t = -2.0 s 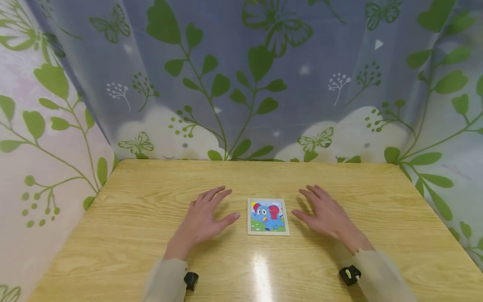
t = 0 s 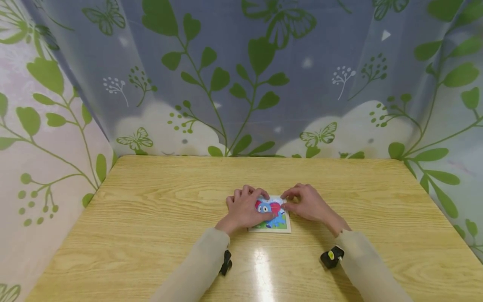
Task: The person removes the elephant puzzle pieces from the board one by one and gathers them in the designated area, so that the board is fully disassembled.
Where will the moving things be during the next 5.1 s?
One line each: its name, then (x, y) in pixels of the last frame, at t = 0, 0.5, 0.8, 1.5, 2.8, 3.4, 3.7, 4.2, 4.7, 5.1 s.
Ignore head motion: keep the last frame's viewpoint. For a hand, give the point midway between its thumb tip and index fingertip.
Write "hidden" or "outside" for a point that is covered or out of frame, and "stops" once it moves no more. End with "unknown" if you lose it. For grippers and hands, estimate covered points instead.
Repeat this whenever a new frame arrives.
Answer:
white and red corner puzzle piece: (278, 203) (277, 203) (277, 202) (277, 202) (293, 200) (306, 196) (310, 193) (314, 190) stops
right hand: (280, 200) (279, 200) (279, 200) (279, 199) (296, 195) (307, 192) (310, 190) (313, 187) stops

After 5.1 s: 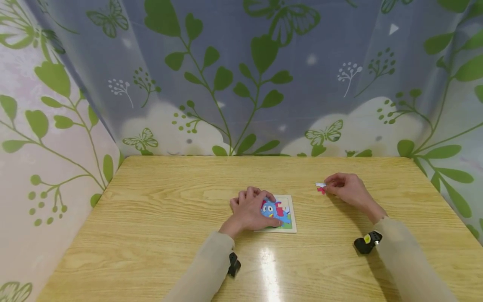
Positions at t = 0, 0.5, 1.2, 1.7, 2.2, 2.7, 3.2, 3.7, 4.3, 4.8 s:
right hand: (320, 184) (320, 185) (308, 194) (298, 201) (291, 207) (286, 209) stops

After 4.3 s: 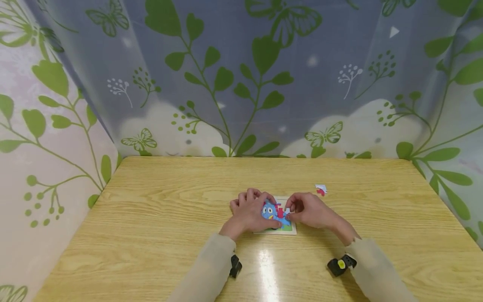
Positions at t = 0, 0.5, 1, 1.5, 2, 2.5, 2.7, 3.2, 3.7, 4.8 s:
red and blue edge puzzle piece: (283, 213) (283, 212) (285, 210) (293, 210) (304, 208) (318, 206) (323, 205) (335, 199) (337, 196) (339, 190)
right hand: (285, 211) (286, 209) (288, 205) (294, 205) (305, 203) (318, 201) (323, 199) (335, 195) (337, 191) (337, 184)

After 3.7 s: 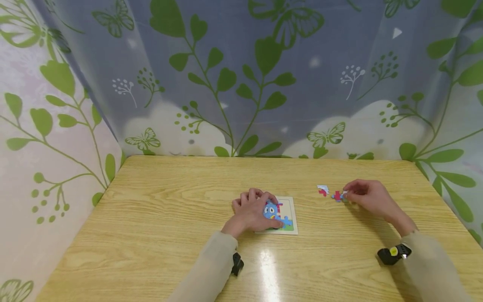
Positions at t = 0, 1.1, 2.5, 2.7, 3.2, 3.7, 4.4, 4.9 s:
right hand: (339, 191) (339, 185) (320, 204) (315, 207) (302, 211) (289, 215) (286, 218) (285, 219)

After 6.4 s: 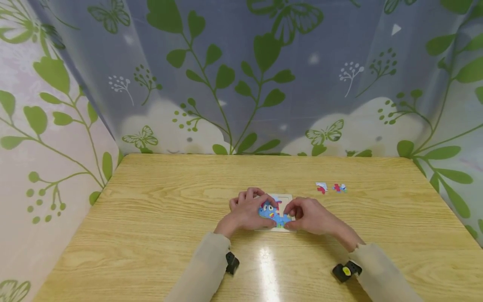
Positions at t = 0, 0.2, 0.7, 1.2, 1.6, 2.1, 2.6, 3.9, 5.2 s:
blue and green corner puzzle piece: (286, 220) (286, 219) (286, 220) (286, 219) (286, 220) (289, 219) (304, 218) (348, 208) (362, 190)
right hand: (284, 217) (284, 217) (284, 217) (284, 217) (285, 216) (288, 213) (302, 211) (344, 201) (357, 183)

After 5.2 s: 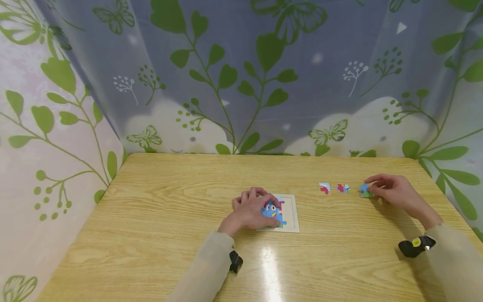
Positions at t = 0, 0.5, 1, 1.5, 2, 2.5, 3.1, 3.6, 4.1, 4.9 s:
right hand: (361, 183) (358, 181) (358, 181) (355, 182) (339, 185) (324, 191) (308, 193) (294, 196) (285, 199) (281, 201)

